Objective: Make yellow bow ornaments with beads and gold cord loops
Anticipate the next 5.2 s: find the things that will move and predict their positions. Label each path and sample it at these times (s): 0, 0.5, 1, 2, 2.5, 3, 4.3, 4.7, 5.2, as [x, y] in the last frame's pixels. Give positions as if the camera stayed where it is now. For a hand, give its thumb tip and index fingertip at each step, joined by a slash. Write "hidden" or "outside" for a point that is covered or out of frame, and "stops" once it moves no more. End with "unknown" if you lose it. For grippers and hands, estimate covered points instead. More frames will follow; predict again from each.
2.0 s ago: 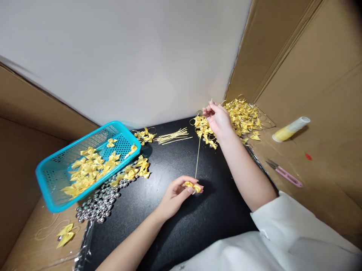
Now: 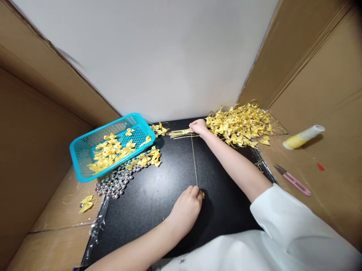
short gold cord: hidden hidden [189, 148] [174, 171] [162, 177] [160, 172] [199, 170] [197, 175] [197, 179]
long thin gold thread with needle: [194, 160] [195, 161] [195, 162] [199, 155] stops
left hand: [198, 199]/[200, 200] [179, 141]/[179, 140] [176, 149]/[176, 152] [157, 186]/[156, 185] [155, 176]/[155, 175] [153, 176]/[151, 180] [196, 170]/[198, 169] [195, 173]/[194, 170] [196, 175]/[193, 175]

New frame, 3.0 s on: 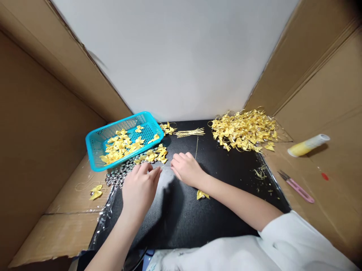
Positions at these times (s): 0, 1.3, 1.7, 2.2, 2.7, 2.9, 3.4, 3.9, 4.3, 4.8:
short gold cord: [167, 167] [204, 168] [202, 173] [202, 176] [203, 176] [202, 177] [203, 184] [205, 183] [204, 183] [201, 183]
left hand: [161, 170]/[158, 174] [201, 169]/[203, 168] [201, 171]/[199, 169] [201, 173]/[198, 173] [202, 174]/[199, 174] [202, 174]/[199, 174] [200, 176]/[197, 170] [200, 178]/[203, 174] stops
right hand: [172, 167]/[174, 168] [206, 165]/[211, 167] [203, 171]/[209, 169] [205, 171]/[210, 172] [207, 171]/[211, 172] [206, 171]/[210, 173] [201, 174]/[202, 176] [204, 173]/[202, 180] [205, 174]/[203, 180] [205, 175]/[200, 174]

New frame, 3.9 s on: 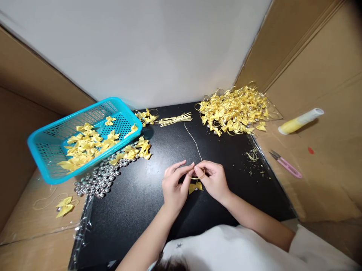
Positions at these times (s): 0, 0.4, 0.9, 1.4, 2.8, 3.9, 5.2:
yellow ribbon bow with silver bead: [195, 187] [195, 187] [195, 187] [195, 187] [193, 159] [194, 163] [191, 161]
short gold cord: [196, 178] [194, 177] [192, 178] [192, 176] [198, 168] [195, 173] [193, 171]
long thin gold thread with needle: [197, 146] [197, 146] [197, 146] [197, 146] [197, 146] [197, 146] [213, 163]
left hand: [190, 172]/[193, 167] [191, 172]/[193, 169] [191, 170]/[192, 169] [192, 170]/[192, 171] [195, 162]/[192, 162] [195, 170]/[194, 166] [190, 167]/[190, 169]
right hand: [194, 168]/[192, 174] [195, 168]/[193, 175] [195, 170]/[189, 169] [196, 168]/[194, 172] [198, 162]/[198, 165] [195, 165]/[195, 168] [241, 138]/[240, 137]

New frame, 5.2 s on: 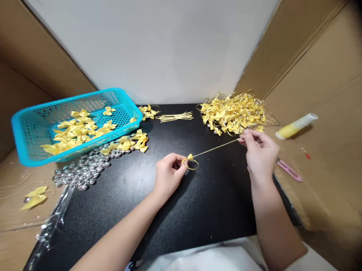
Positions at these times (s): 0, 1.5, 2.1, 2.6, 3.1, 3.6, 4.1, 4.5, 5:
yellow ribbon bow with silver bead: [189, 157] [189, 153] [189, 141] [188, 143] [187, 147] [168, 137] [163, 135] [176, 146] [178, 148]
short gold cord: [192, 166] [187, 164] [185, 152] [183, 153] [183, 158] [159, 143] [153, 140] [165, 154] [168, 154]
long thin gold thread with needle: [217, 147] [195, 164] [190, 162] [188, 161] [189, 159] [191, 174] [198, 154] [205, 146] [214, 149]
left hand: [188, 161]/[188, 164] [187, 158]/[185, 159] [185, 146]/[184, 147] [186, 147]/[183, 149] [185, 152]/[183, 153] [167, 141]/[164, 143] [163, 140]/[160, 143] [176, 150]/[172, 152] [177, 152]/[174, 153]
right hand: [243, 132]/[242, 132] [203, 162]/[196, 159] [194, 172]/[190, 166] [185, 182]/[186, 184] [186, 171]/[188, 178] [207, 195]/[210, 204] [229, 163]/[229, 166] [242, 144]/[245, 139] [255, 140]/[261, 130]

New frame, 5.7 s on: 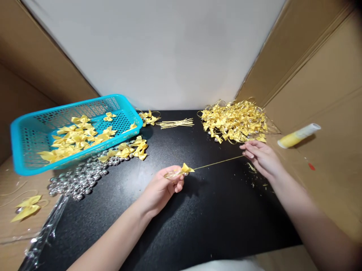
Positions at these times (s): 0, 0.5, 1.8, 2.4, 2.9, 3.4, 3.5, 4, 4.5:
yellow ribbon bow with silver bead: [186, 169] [184, 168] [192, 176] [191, 175] [192, 175] stops
short gold cord: [173, 175] [172, 172] [182, 177] [182, 177] [182, 177] [183, 178] [183, 178] [182, 178] [180, 178]
long thin gold thread with needle: [219, 163] [212, 165] hidden hidden hidden hidden hidden hidden hidden
left hand: [185, 175]/[181, 177] [184, 172]/[181, 171] [191, 177]/[190, 179] [189, 176]/[189, 179] [189, 176]/[189, 180] [190, 177]/[190, 181] [190, 177]/[190, 181] [192, 178]/[191, 182] [193, 180]/[191, 182]
right hand: [242, 143]/[247, 144] [230, 152]/[231, 152] [199, 185]/[197, 195] [201, 181]/[197, 187] stops

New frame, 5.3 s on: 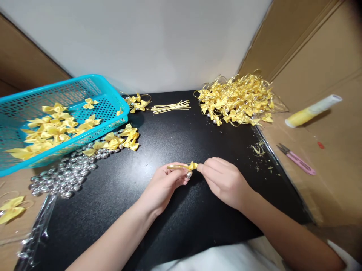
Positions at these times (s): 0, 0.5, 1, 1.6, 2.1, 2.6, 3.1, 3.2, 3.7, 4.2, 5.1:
yellow ribbon bow with silver bead: [192, 166] [193, 165] [194, 166] [193, 166] [192, 166] [193, 167] [192, 166] [192, 167] [193, 167] [187, 161] [179, 153]
short gold cord: [177, 167] [177, 165] [181, 170] [181, 173] [183, 174] [187, 172] [186, 169] [185, 169] [188, 170] [182, 167] [170, 156]
long thin gold thread with needle: hidden hidden hidden hidden hidden [200, 169] hidden hidden hidden [195, 174] [240, 151]
left hand: [192, 170]/[189, 172] [192, 167]/[188, 174] [192, 169]/[191, 174] [191, 169]/[190, 172] [191, 170]/[190, 173] [192, 171]/[192, 173] [193, 170]/[191, 171] [193, 170]/[191, 171] [194, 171]/[192, 171] [186, 163]/[184, 163] [181, 155]/[179, 155]
right hand: [204, 171]/[196, 176] [202, 171]/[196, 179] [199, 169]/[198, 177] [199, 170]/[195, 175] [198, 169]/[195, 173] [197, 167]/[194, 171] [195, 167]/[193, 166] [196, 166]/[193, 169] [199, 169]/[194, 172] [210, 187]/[203, 195] [337, 155]/[346, 154]

